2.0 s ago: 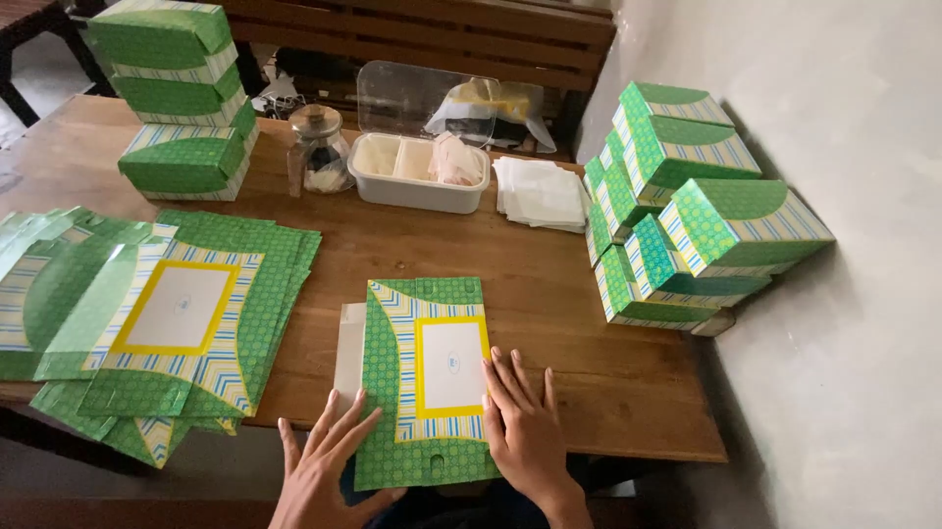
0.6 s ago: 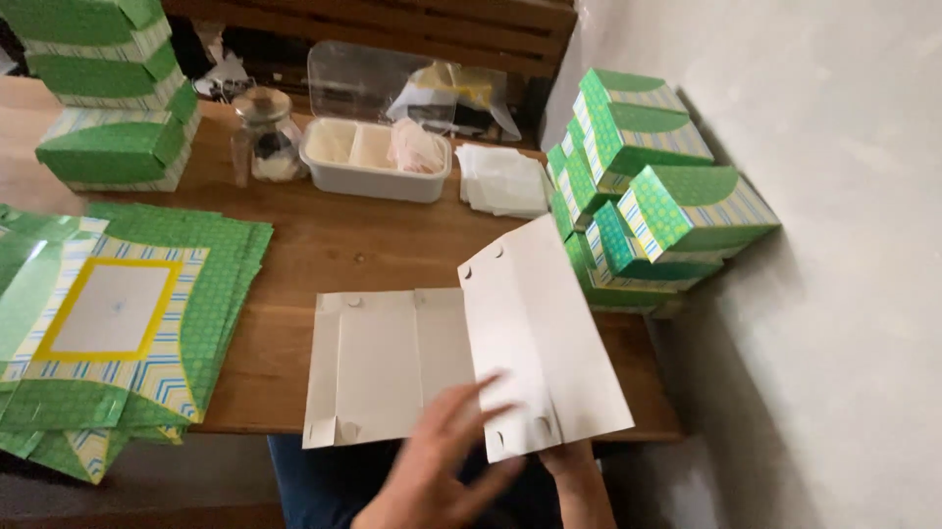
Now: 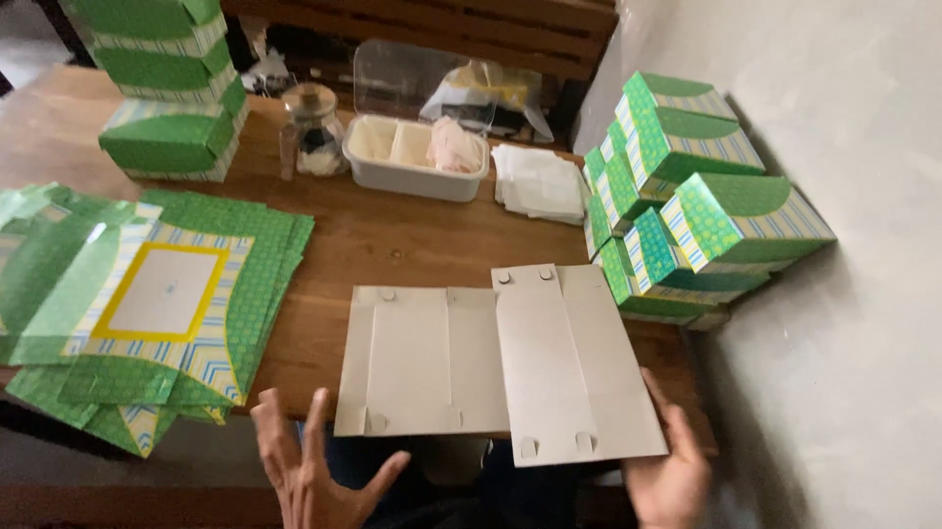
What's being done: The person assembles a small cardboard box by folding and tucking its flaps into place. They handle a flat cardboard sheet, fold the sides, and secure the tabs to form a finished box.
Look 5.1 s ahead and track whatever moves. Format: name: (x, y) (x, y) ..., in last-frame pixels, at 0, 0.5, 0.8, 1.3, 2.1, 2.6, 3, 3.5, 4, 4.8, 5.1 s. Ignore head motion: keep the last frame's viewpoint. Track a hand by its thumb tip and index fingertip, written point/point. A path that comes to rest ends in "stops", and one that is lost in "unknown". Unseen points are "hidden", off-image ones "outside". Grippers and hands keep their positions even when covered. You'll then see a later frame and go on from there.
green patterned cardboard box blank: (493, 364) (485, 366) (463, 353) (492, 348) (519, 356) stops
left hand: (403, 453)/(322, 391) (354, 423)/(356, 445) (325, 402)/(334, 391) (445, 404)/(446, 367) (485, 425)/(464, 380) (419, 396)/(416, 379) (422, 376)/(411, 346) (428, 326)/(411, 298) (428, 318)/(415, 292) (422, 370)/(399, 337) (424, 336)/(396, 300)
right hand: (677, 408)/(645, 374) (593, 431)/(569, 403) (463, 399)/(458, 355) (500, 367)/(507, 329) (453, 346)/(441, 315) (446, 356)/(436, 322) (444, 357)/(437, 323) (445, 358)/(432, 325) (444, 357)/(432, 325) (442, 364)/(431, 329) (439, 364)/(432, 328)

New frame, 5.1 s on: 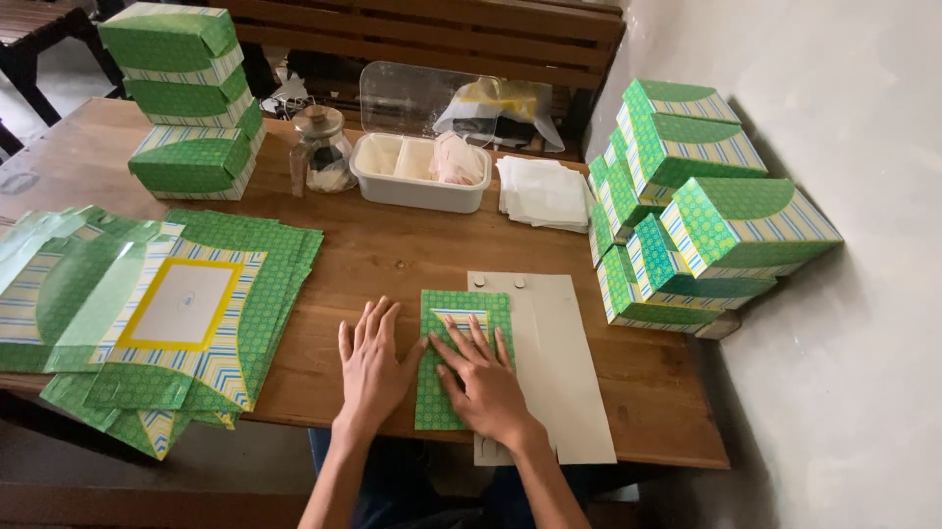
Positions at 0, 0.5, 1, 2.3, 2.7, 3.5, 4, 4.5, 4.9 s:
left hand: (423, 341)/(396, 307) (421, 315)/(397, 278) (422, 372)/(402, 328) (426, 306)/(399, 274) (428, 320)/(405, 286) (421, 368)/(389, 326) (429, 301)/(400, 271) (511, 399)/(487, 310) (522, 428)/(513, 351)
right hand: (434, 368)/(429, 333) (435, 366)/(432, 331) (439, 366)/(433, 330) (434, 367)/(447, 313) (438, 364)/(449, 314) (440, 365)/(446, 315) (457, 348)/(457, 315) (566, 402)/(562, 366) (567, 398)/(563, 365)

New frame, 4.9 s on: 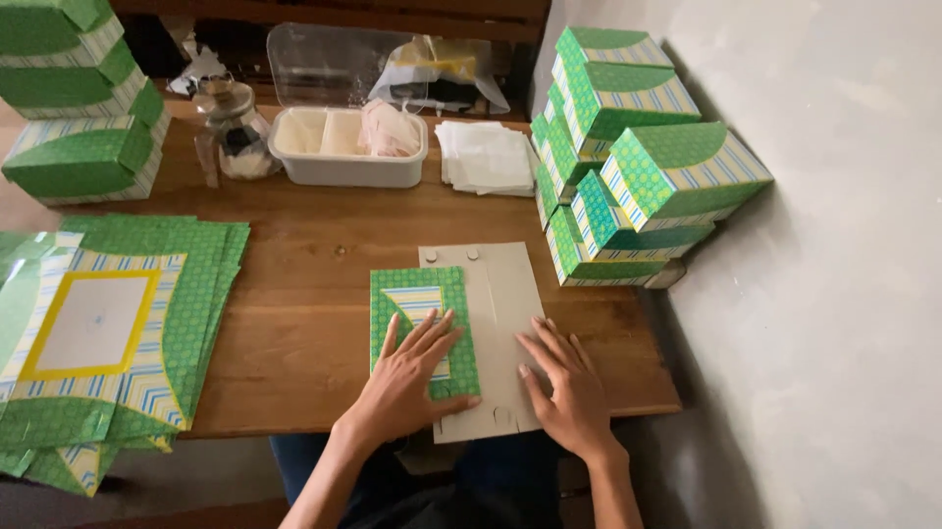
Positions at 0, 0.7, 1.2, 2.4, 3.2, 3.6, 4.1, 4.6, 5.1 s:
green patterned cardboard box blank: (464, 341) (417, 338) (406, 337) (390, 328) (398, 332) (399, 331) (388, 328) stops
left hand: (478, 405)/(463, 328) (285, 354)/(240, 332) (468, 436)/(463, 371) (467, 380)/(437, 313) (480, 363)/(483, 350) (482, 362)/(490, 358) (469, 350)/(492, 342) (470, 358)/(491, 352) (472, 360)/(491, 362)
right hand: (521, 369)/(515, 335) (520, 371)/(514, 335) (550, 436)/(538, 406) (464, 360)/(453, 333) (526, 428)/(530, 402) (517, 389)/(506, 383) (503, 370)/(500, 383) stops

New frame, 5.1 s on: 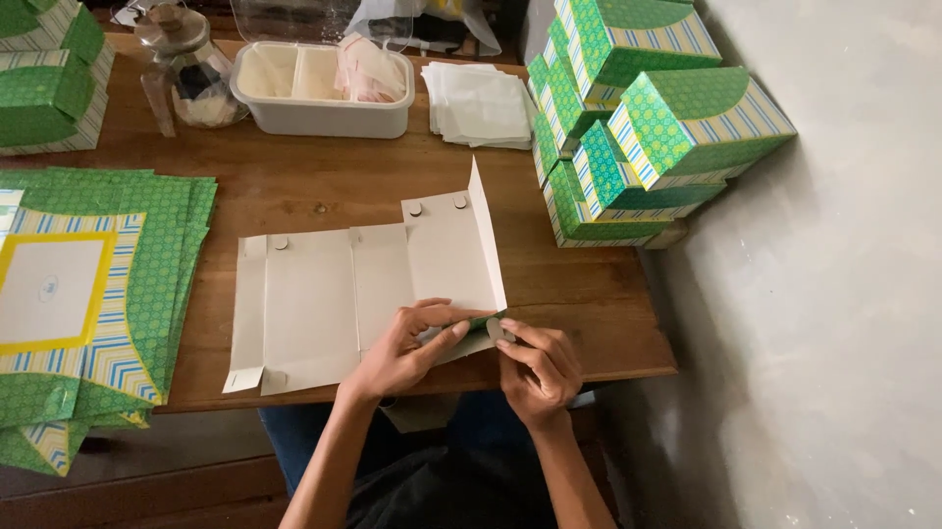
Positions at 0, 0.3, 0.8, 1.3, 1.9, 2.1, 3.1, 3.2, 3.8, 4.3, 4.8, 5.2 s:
left hand: (471, 324)/(491, 326) (468, 328)/(490, 318) (483, 349)/(503, 325) (485, 349)/(499, 316) (486, 351)/(501, 320) (487, 354)/(501, 321) (489, 360)/(500, 317) (492, 366)/(502, 319) (494, 379)/(505, 324) (472, 304)/(493, 320) (485, 314)/(482, 321) (490, 309)/(484, 318)
right hand: (502, 329)/(493, 346) (509, 323)/(495, 340) (509, 324)/(509, 325) (498, 329)/(507, 326) (494, 331)/(508, 324) (498, 332)/(507, 325) (500, 332)/(509, 323) (501, 333)/(511, 322) (499, 334)/(510, 328) (489, 334)/(495, 314) (482, 328)/(492, 309) (486, 330)/(494, 323)

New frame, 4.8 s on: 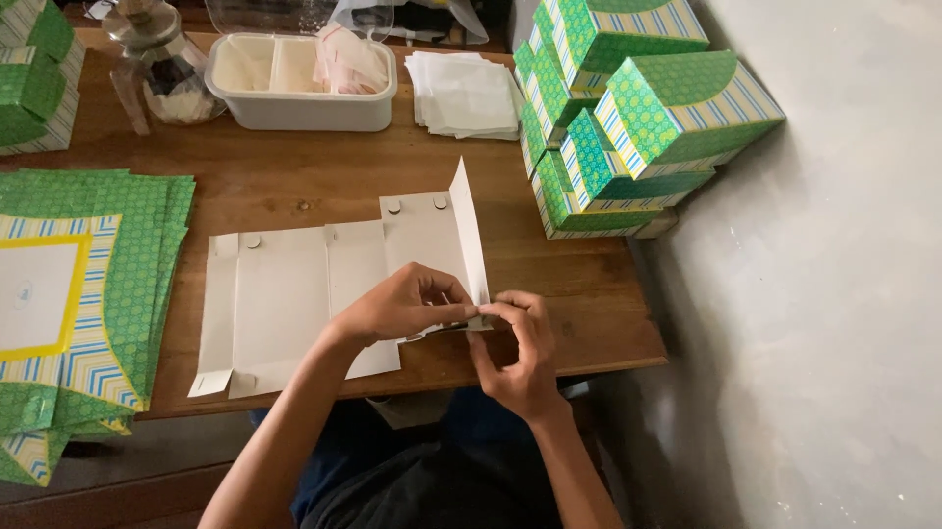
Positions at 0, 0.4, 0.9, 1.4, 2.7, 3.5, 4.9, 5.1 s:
green patterned cardboard box blank: (350, 289) (352, 286) (351, 285) (352, 288) (378, 296) (341, 301) (389, 291) (391, 288)
left hand: (474, 313)/(471, 320) (479, 308)/(472, 317) (466, 303)/(470, 304) (449, 335)/(461, 328) (476, 378)/(479, 388) (251, 401)/(224, 359) (313, 351)/(312, 342) (316, 346)/(308, 340)
right hand: (471, 327)/(480, 308) (474, 330)/(482, 322) (466, 322)/(471, 319) (465, 324)/(467, 322) (529, 273)/(530, 241) (445, 343)/(437, 327) (367, 372)/(378, 343) (341, 427)/(345, 378)

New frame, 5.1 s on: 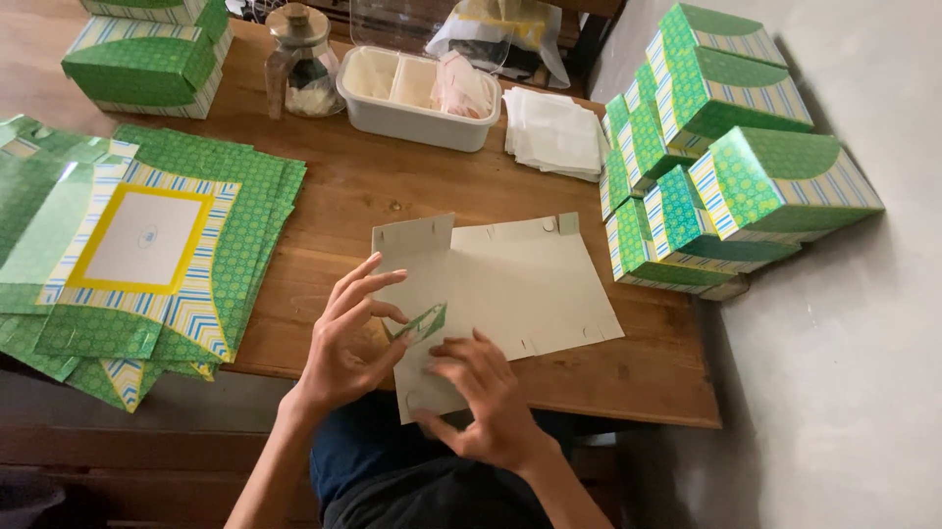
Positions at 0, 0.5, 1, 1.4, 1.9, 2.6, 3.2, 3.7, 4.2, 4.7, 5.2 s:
green patterned cardboard box blank: (486, 294) (486, 287) (487, 277) (490, 272) (490, 270) (496, 270) (492, 276) (492, 275) (489, 277) (496, 280) (498, 281)
left hand: (410, 333)/(405, 325) (417, 330)/(410, 330) (412, 333)/(416, 322) (409, 331)/(420, 327) (418, 335)/(416, 332) (438, 348)/(438, 338) (433, 352)/(432, 347) (452, 371)/(441, 348) (435, 368)/(429, 355) (433, 370)/(432, 364) (433, 374)/(433, 363)
right hand: (414, 414)/(428, 368) (441, 387)/(428, 369) (433, 360)/(439, 362) (438, 354)/(439, 355) (439, 351)/(441, 363) (451, 350)/(456, 357) (457, 359)/(450, 365) (454, 351)/(453, 356) (433, 373)/(447, 338) (438, 365)/(454, 360) (438, 360)/(446, 359)

